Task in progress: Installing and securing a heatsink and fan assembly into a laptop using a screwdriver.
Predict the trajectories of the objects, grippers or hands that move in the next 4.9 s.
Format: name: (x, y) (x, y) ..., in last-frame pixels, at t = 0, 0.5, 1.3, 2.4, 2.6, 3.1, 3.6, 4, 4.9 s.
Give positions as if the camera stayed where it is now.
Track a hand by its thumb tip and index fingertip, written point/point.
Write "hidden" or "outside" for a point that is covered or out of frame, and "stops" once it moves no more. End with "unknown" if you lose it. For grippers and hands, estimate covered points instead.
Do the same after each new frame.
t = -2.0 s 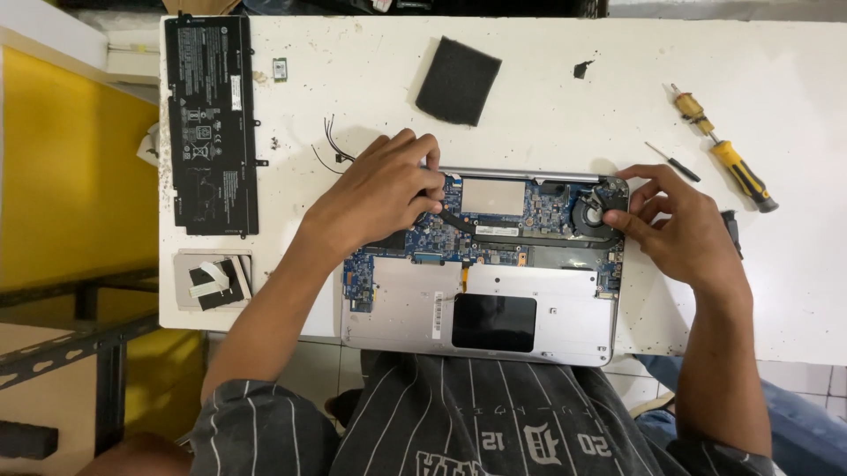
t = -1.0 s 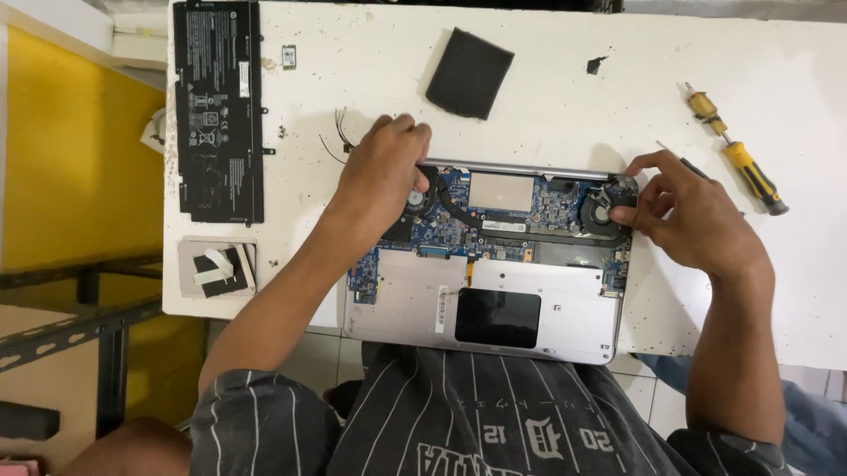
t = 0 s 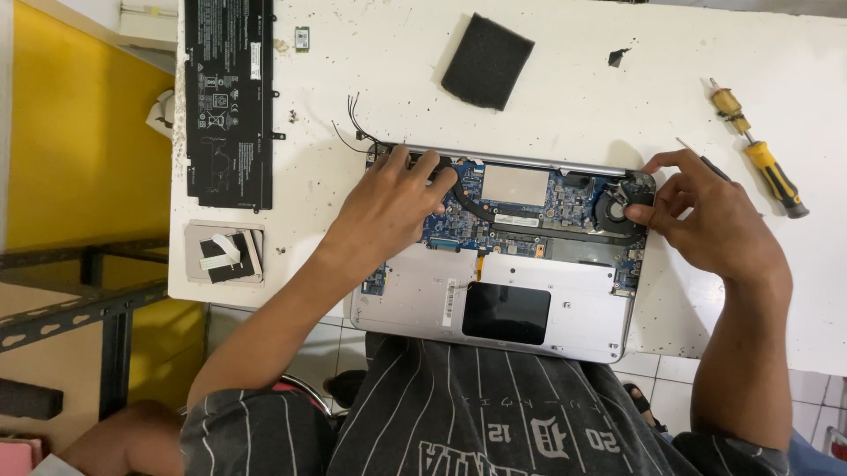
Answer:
yellow and black screwdriver: (757, 153) (757, 153) (757, 153) (757, 153) (757, 153) (763, 152) (697, 181) (619, 180) (575, 154)
left hand: (430, 200)/(439, 179) (429, 208)/(434, 182) (423, 196)/(442, 155) (425, 198)/(436, 187) (411, 188)/(424, 194) (490, 150)/(492, 152) (559, 171)/(567, 150) (547, 155)/(554, 150) (485, 127)/(480, 128)
right hand: (633, 214)/(646, 177) (631, 214)/(646, 176) (632, 212)/(647, 177) (794, 176)/(797, 174) (765, 181)/(777, 171) (764, 167)/(774, 156) (726, 194)/(713, 187) (643, 193)/(635, 172) (589, 161)/(582, 148)

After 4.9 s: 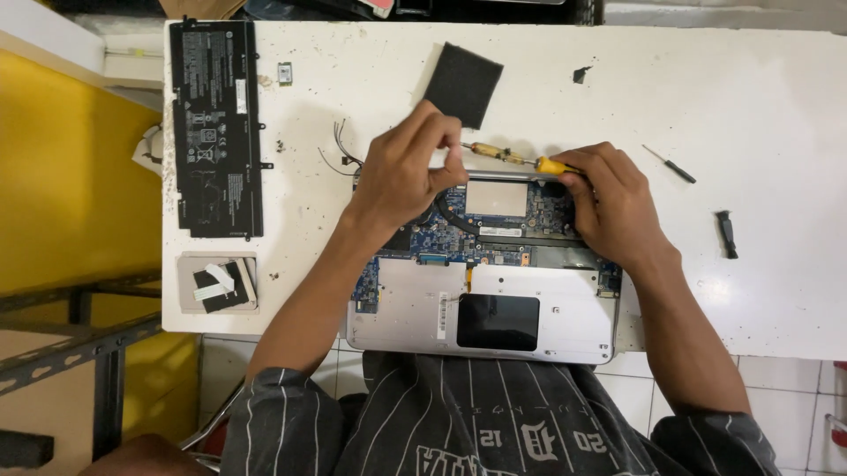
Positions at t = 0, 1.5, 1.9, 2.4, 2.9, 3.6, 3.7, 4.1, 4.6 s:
yellow and black screwdriver: (548, 165) (572, 152) (580, 155) (576, 152) (571, 152) (561, 160) (560, 162) (558, 169) (577, 180)
left hand: (461, 146)/(456, 147) (463, 145)/(473, 126) (468, 141)/(481, 133) (468, 141)/(480, 128) (460, 145)/(473, 127) (460, 147)/(470, 129) (456, 146)/(469, 130) (466, 145)/(480, 136) (471, 163)/(485, 148)
right hand: (561, 171)/(553, 160) (587, 153)/(591, 142) (583, 160)/(596, 141) (581, 157)/(592, 139) (580, 153)/(589, 142) (574, 164)/(580, 152) (571, 169)/(580, 154) (564, 177)/(571, 163) (590, 189)/(600, 176)

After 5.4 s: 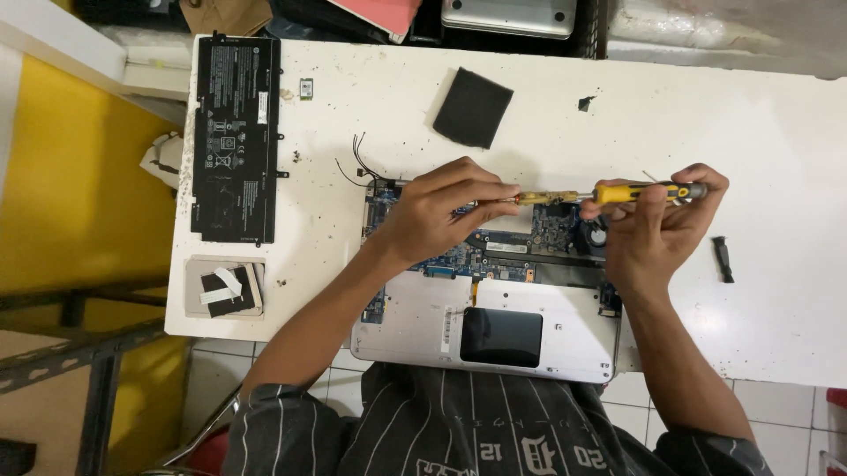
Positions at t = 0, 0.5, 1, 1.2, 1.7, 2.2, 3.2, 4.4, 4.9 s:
yellow and black screwdriver: (607, 194) (636, 186) (593, 208) (572, 217) (570, 218) (604, 203) (613, 196) (609, 201) (584, 209)
left hand: (513, 215)/(516, 190) (498, 191)/(496, 177) (465, 219)/(467, 221) (456, 213)/(460, 217) (468, 233)/(472, 222) (479, 235)/(478, 241) (474, 229)/(472, 231) (469, 213)/(466, 207) (518, 220)/(515, 205)
right hand: (657, 190)/(677, 184) (694, 182)/(712, 180) (639, 181)/(669, 176) (605, 193)/(634, 186) (606, 197)/(633, 188) (656, 187)/(686, 176) (666, 177)/(691, 174) (657, 188)/(682, 193) (637, 195)/(639, 201)

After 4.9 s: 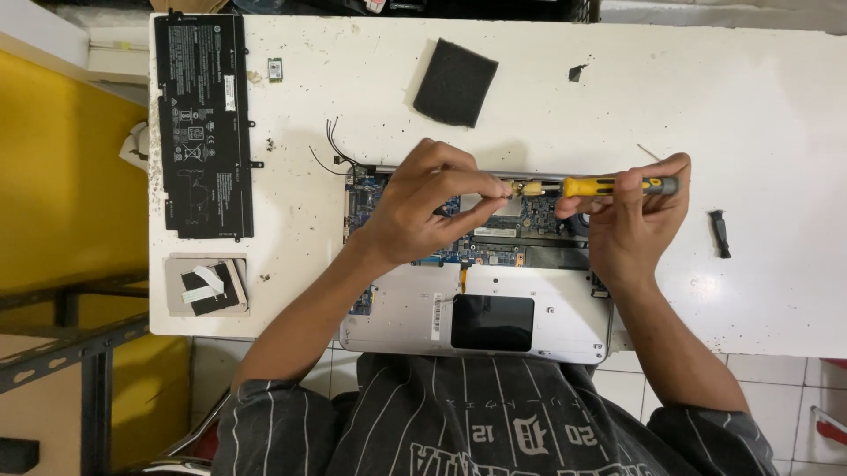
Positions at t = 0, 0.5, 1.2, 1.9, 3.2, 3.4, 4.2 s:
yellow and black screwdriver: (576, 188) (575, 192) (625, 289) (603, 279) (578, 250) stops
left hand: (504, 203)/(499, 188) (507, 205)/(510, 183) (527, 294)/(503, 288) (533, 254)/(525, 254) (515, 232)/(510, 233) (495, 220)/(510, 227) (504, 237)/(509, 225)
right hand: (632, 170)/(634, 177) (644, 187)/(636, 180) (724, 321)/(717, 266) (700, 298)/(632, 270) (620, 245)/(640, 258) (620, 244)/(636, 254) (601, 242)/(622, 237)

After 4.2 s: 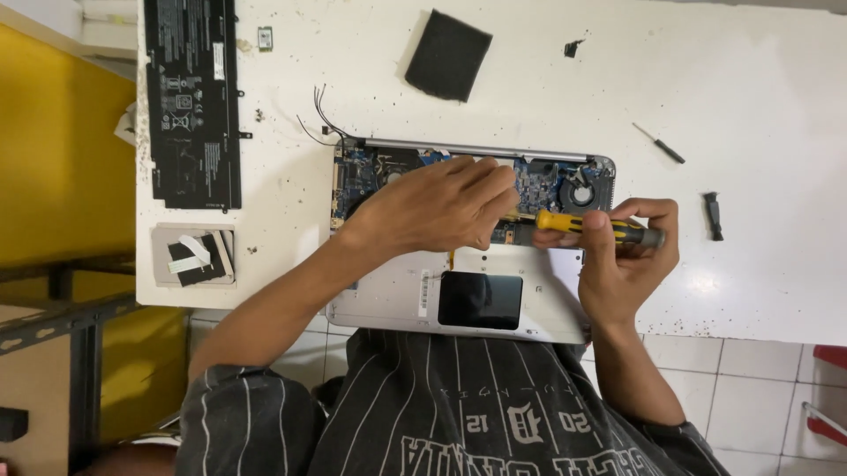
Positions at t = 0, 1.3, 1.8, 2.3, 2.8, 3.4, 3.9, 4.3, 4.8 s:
yellow and black screwdriver: (555, 221) (608, 229) (617, 237) (616, 231) (625, 215) (636, 215) (637, 231) (639, 220) (607, 204)
left hand: (488, 208)/(493, 196) (479, 198)/(492, 188) (481, 197)/(493, 192) (488, 208)/(501, 195) (532, 226)/(536, 194) (519, 215)/(519, 197) (512, 219)/(512, 205) (508, 219)/(512, 183) (460, 221)/(490, 208)
right hand: (583, 211)/(605, 209) (672, 216)/(670, 229) (680, 262)/(707, 248) (665, 237)/(707, 235) (658, 205)/(702, 198) (671, 202)/(725, 199) (671, 228)/(750, 227) (678, 210)/(748, 213) (600, 187)/(599, 188)

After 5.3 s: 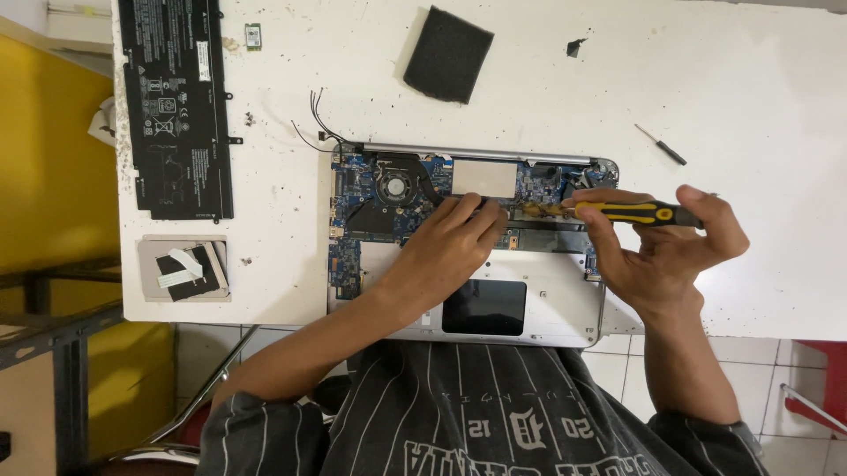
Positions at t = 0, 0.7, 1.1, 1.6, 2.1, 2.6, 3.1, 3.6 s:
yellow and black screwdriver: (598, 212) (589, 207) (556, 213) (546, 215) (552, 213) (552, 216) (545, 210) (543, 213)
left hand: (471, 231)/(497, 216) (473, 231)/(497, 214) (475, 230)/(498, 214) (476, 234)/(504, 212) (479, 236)/(503, 215) (475, 236)/(493, 219) (483, 251)/(493, 219) (486, 250)/(498, 218)
right hand: (591, 200)/(599, 184) (583, 193)/(634, 171) (542, 237)/(586, 228) (544, 239)/(560, 204) (543, 228)/(601, 237) (531, 213)/(587, 229) (598, 210)/(580, 221) (608, 216)/(580, 221)

